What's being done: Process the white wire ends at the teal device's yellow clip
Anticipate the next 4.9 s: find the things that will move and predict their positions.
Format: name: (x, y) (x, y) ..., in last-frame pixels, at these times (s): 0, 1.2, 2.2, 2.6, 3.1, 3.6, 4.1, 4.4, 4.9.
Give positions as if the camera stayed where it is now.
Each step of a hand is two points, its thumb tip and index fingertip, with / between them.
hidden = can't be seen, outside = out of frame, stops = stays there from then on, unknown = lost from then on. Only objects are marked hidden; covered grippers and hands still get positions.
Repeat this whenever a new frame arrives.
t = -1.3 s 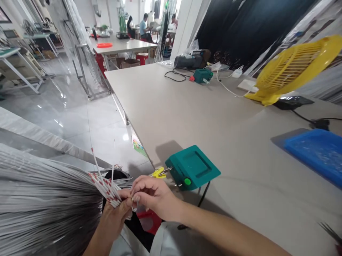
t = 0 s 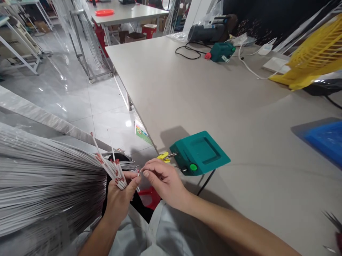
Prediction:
bundle of white wires with red tips: (115, 175) (115, 174) (119, 176) (120, 175) (124, 172) (129, 162) (129, 164) (130, 167) (122, 168)
left hand: (139, 177)/(137, 177) (136, 176)/(137, 178) (140, 176)/(142, 179) (141, 178)/(143, 181) (146, 176)/(147, 177) (149, 166)/(146, 155) (150, 166)/(147, 158) (152, 171)/(152, 177) (144, 169)/(143, 169)
right hand: (145, 171)/(142, 172) (145, 173)/(140, 163) (145, 180)/(149, 186) (148, 175)/(144, 177) (158, 182)/(159, 184) (171, 156)/(163, 154) (162, 167)/(161, 159) (151, 165)/(153, 170) (153, 165)/(153, 167)

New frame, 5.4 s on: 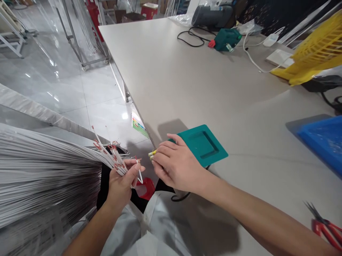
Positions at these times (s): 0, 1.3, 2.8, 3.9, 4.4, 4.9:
bundle of white wires with red tips: (115, 162) (127, 157) (115, 164) (114, 167) (118, 169) (109, 167)
left hand: (138, 164)/(137, 161) (149, 160)/(145, 149) (138, 166)/(136, 164) (137, 170)/(137, 168) (144, 177)/(142, 184) (131, 164)/(133, 162)
right hand: (153, 162)/(154, 163) (162, 153)/(164, 150) (157, 163)/(147, 158) (151, 164)/(144, 163) (140, 168)/(141, 178) (141, 172)/(136, 178)

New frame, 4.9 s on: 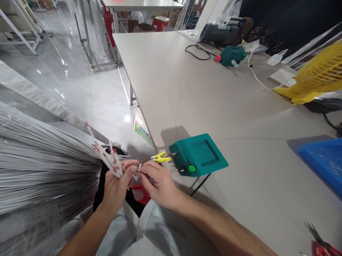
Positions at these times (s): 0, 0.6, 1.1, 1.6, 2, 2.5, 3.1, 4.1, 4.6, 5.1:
bundle of white wires with red tips: (113, 164) (121, 169) (117, 170) (116, 168) (118, 171) (113, 167) (122, 168) (133, 160) (129, 162) (115, 164)
left hand: (134, 164)/(136, 162) (144, 173)/(144, 172) (140, 172)/(141, 178) (138, 176)/(138, 184) (140, 174)/(142, 181) (134, 168)/(137, 172) (143, 173)/(142, 172) (153, 163)/(149, 151) (149, 165)/(147, 155) (137, 168)/(136, 169)
right hand: (142, 173)/(137, 178) (145, 166)/(144, 172) (145, 172)/(141, 161) (140, 176)/(139, 178) (143, 169)/(139, 174) (145, 178)/(147, 181) (154, 175)/(153, 177) (168, 154)/(171, 158) (163, 164)/(162, 148) (147, 171)/(140, 166)

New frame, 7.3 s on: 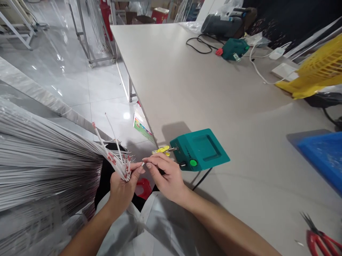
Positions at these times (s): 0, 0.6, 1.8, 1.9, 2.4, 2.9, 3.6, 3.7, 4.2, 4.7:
bundle of white wires with red tips: (119, 166) (118, 167) (118, 164) (118, 164) (119, 167) (121, 167) (123, 157) (125, 156) (132, 153) (133, 155)
left hand: (142, 170)/(143, 164) (142, 170)/(141, 169) (140, 168)/(141, 171) (140, 168)/(141, 171) (139, 168)/(141, 175) (144, 171)/(144, 175) (142, 163)/(140, 152) (144, 161)/(143, 151) (155, 160)/(150, 149) (154, 161)/(150, 151)
right hand: (150, 165)/(142, 163) (148, 165)/(143, 170) (143, 166)/(142, 170) (145, 165)/(142, 170) (148, 171)/(145, 173) (147, 168)/(142, 171) (170, 152)/(162, 144) (172, 150)/(163, 144) (171, 149)/(170, 154) (164, 158)/(161, 140)

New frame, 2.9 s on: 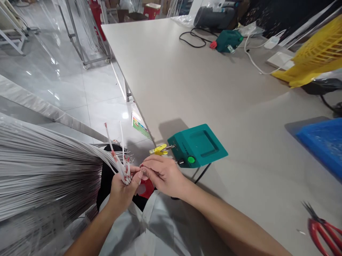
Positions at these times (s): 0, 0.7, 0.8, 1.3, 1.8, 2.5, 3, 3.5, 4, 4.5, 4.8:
bundle of white wires with red tips: (120, 169) (121, 159) (122, 158) (129, 154) (130, 156) (114, 160) (118, 163) (117, 163) (123, 164) (117, 166) (120, 167)
left hand: (142, 172)/(143, 175) (140, 163)/(138, 153) (142, 162)/(141, 151) (153, 160)/(147, 149) (152, 161)/(148, 151) (136, 162)/(134, 160) (142, 168)/(141, 169) (141, 169)/(137, 157) (145, 175)/(145, 159) (142, 167)/(142, 162) (143, 170)/(143, 166)
right hand: (145, 168)/(140, 171) (167, 151)/(159, 143) (169, 149)/(160, 143) (168, 147)/(168, 153) (163, 157)/(158, 139) (152, 163)/(145, 156) (143, 165)/(139, 166) (147, 165)/(140, 164) (142, 167)/(140, 174) (145, 164)/(140, 167) (143, 164)/(140, 166)

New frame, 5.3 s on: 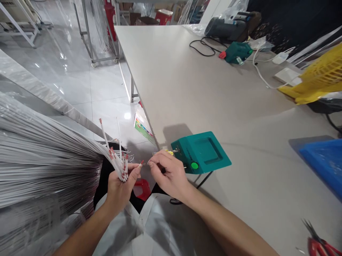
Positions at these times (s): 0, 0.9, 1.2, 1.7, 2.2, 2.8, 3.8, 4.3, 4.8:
bundle of white wires with red tips: (118, 167) (119, 164) (118, 165) (116, 165) (116, 164) (119, 167) (123, 163) (129, 155) (133, 154)
left hand: (139, 168)/(140, 169) (141, 170)/(143, 173) (141, 170)/(143, 173) (137, 167)/(139, 171) (138, 169)/(139, 171) (143, 172)/(143, 179) (144, 169)/(145, 172) (147, 160)/(146, 148) (153, 159)/(150, 147)
right hand: (153, 163)/(149, 167) (143, 168)/(141, 170) (147, 167)/(143, 171) (151, 168)/(148, 172) (146, 165)/(142, 169) (148, 169)/(142, 173) (154, 170)/(153, 173) (169, 154)/(165, 150) (170, 151)/(170, 154)

